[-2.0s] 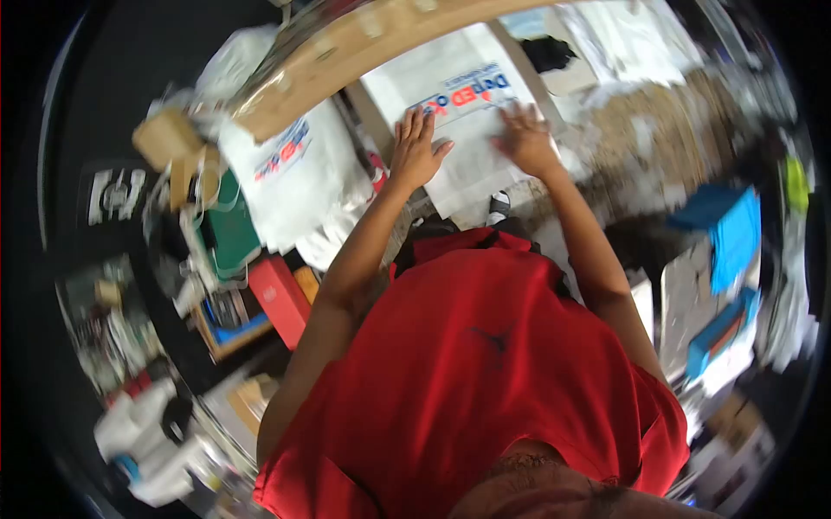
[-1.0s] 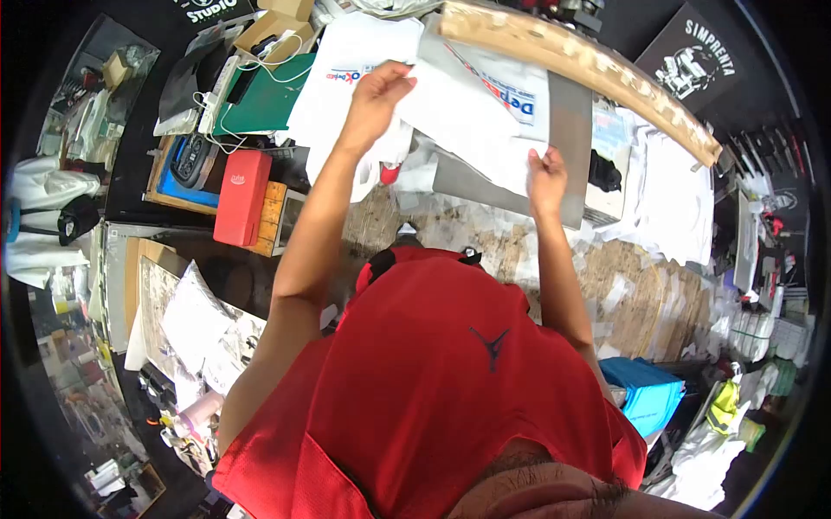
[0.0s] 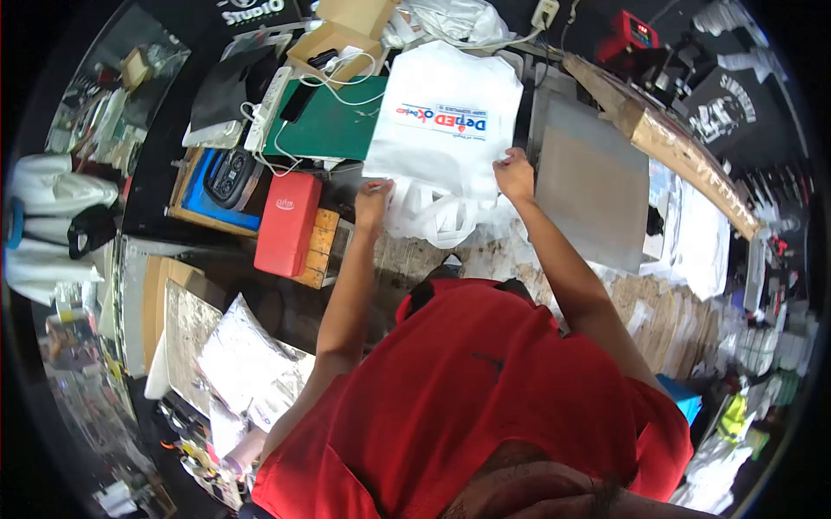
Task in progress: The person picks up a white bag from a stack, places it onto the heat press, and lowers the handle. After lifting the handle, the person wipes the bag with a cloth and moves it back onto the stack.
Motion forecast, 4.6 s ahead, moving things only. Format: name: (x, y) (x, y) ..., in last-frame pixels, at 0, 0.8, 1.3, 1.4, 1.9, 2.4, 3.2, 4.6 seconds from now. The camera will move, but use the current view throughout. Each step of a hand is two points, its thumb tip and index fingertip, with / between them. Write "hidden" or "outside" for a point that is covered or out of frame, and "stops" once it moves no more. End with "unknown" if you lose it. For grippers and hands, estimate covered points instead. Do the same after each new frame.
white tote bag with printed logo: (444, 122) (440, 121) (478, 131) stops
white tote bag: hidden hidden (696, 238) (696, 238) (696, 238) (698, 239) (698, 241) (696, 262)
left hand: (390, 182)/(380, 179) (387, 155)/(377, 142) (512, 151)/(513, 139) (609, 214)/(613, 204) (691, 293)/(692, 287) (683, 273)/(687, 262) (685, 271)/(687, 262) (705, 276)/(708, 270)
right hand: (494, 160)/(508, 150) (542, 259)/(534, 253) (614, 362)/(592, 374) (625, 369)/(602, 376) (633, 394)/(614, 400) (630, 394)/(616, 399) (648, 391)/(638, 390) (599, 406)/(597, 395)

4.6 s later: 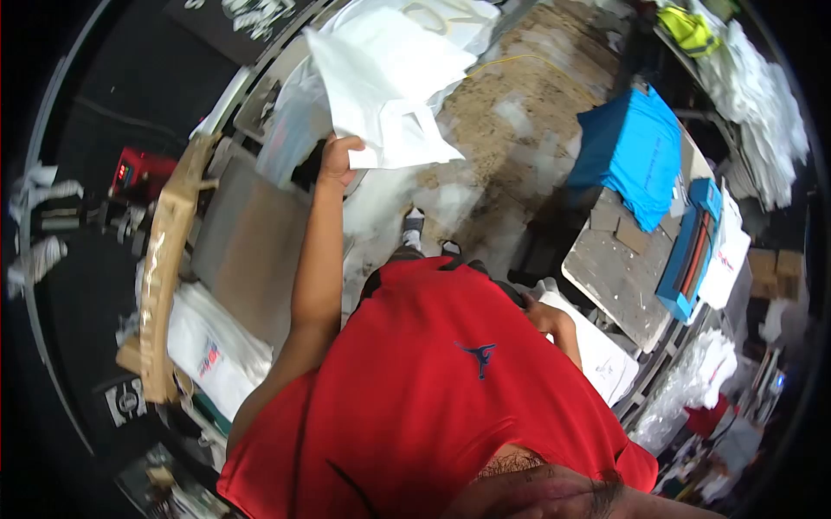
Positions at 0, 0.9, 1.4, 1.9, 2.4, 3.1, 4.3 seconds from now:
white tote bag: (379, 106) (360, 272) (281, 300) (281, 273) (276, 270) (280, 269) (282, 258)
left hand: (361, 141)/(366, 118) (293, 331)/(297, 318) (243, 381)/(223, 359) (281, 338)/(282, 337) (284, 349)/(286, 329) (313, 341)/(326, 347) (309, 346)/(317, 339)
right hand: (515, 318)/(509, 303) (327, 292)/(318, 268) (279, 308)/(267, 287) (287, 243)/(288, 231) (284, 235)/(290, 219) (282, 229)/(289, 220) (282, 228)/(289, 219)

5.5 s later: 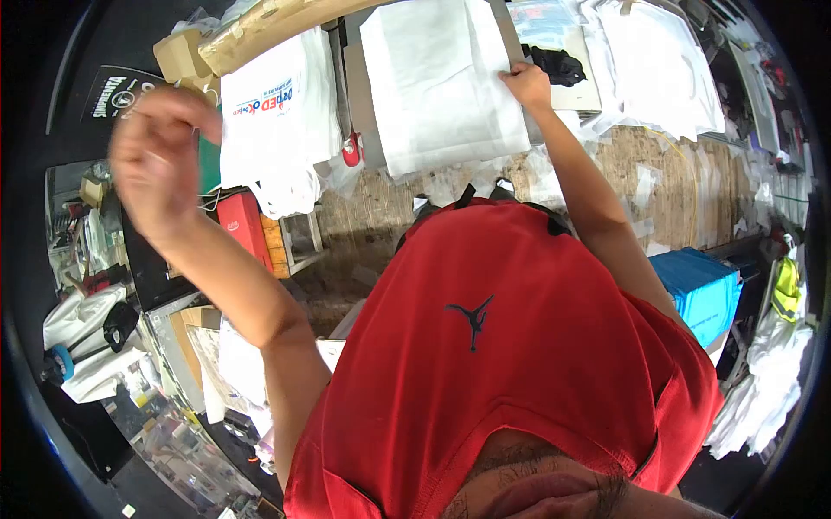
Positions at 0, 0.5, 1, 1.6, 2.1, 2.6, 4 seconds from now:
red heat press top plate with handle: (279, 18) (279, 18) (371, 6) (442, 73) (433, 69) (420, 65) (435, 24)

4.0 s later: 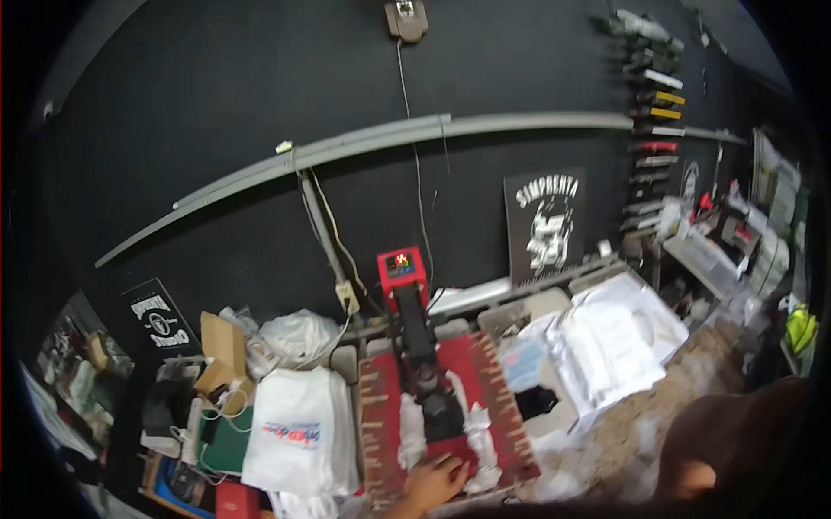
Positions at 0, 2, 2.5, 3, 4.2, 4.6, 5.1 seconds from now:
white tote bag: hidden (456, 486) (476, 482) (456, 494) (479, 456) stops
red heat press top plate with handle: (439, 415) hidden (429, 378) stops

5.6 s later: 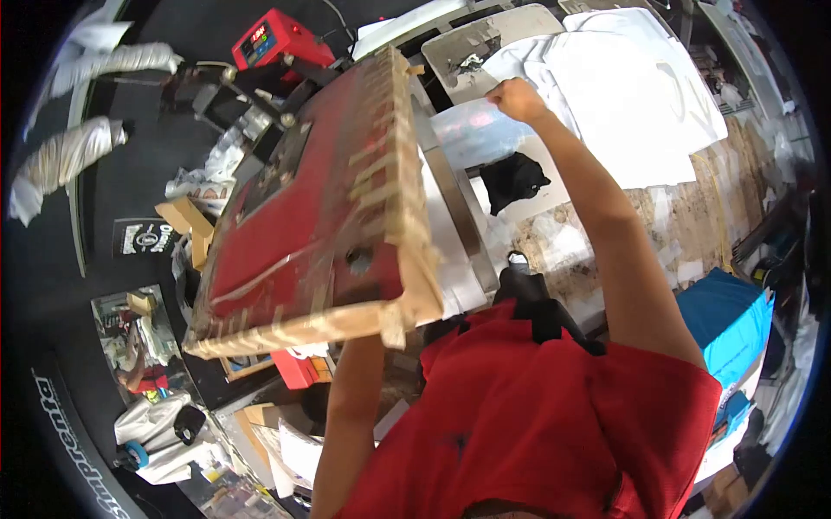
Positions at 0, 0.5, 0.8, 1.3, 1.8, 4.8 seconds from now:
white tote bag: (448, 253) (402, 278) (396, 265) (390, 258) (390, 259) hidden
translucent logo transfer sheet: (478, 132) (394, 257) (366, 261) (354, 264) (356, 266) hidden
left hand: (423, 238)/(402, 194) (423, 256)/(407, 225) (390, 299)/(377, 278) (395, 289)/(370, 264) (398, 288)/(369, 264) unknown
right hand: (499, 96)/(489, 94) (418, 225)/(407, 209) (409, 261)/(395, 251) (399, 266)/(385, 256) (406, 278)/(407, 245) unknown

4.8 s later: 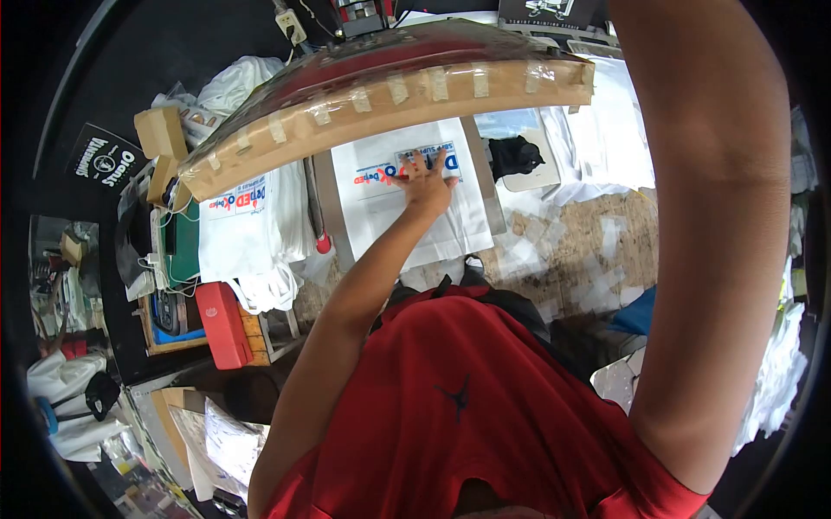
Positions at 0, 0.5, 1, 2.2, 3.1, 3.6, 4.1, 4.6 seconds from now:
red heat press top plate with handle: (383, 80) (383, 80) hidden (441, 153) (439, 163) stops

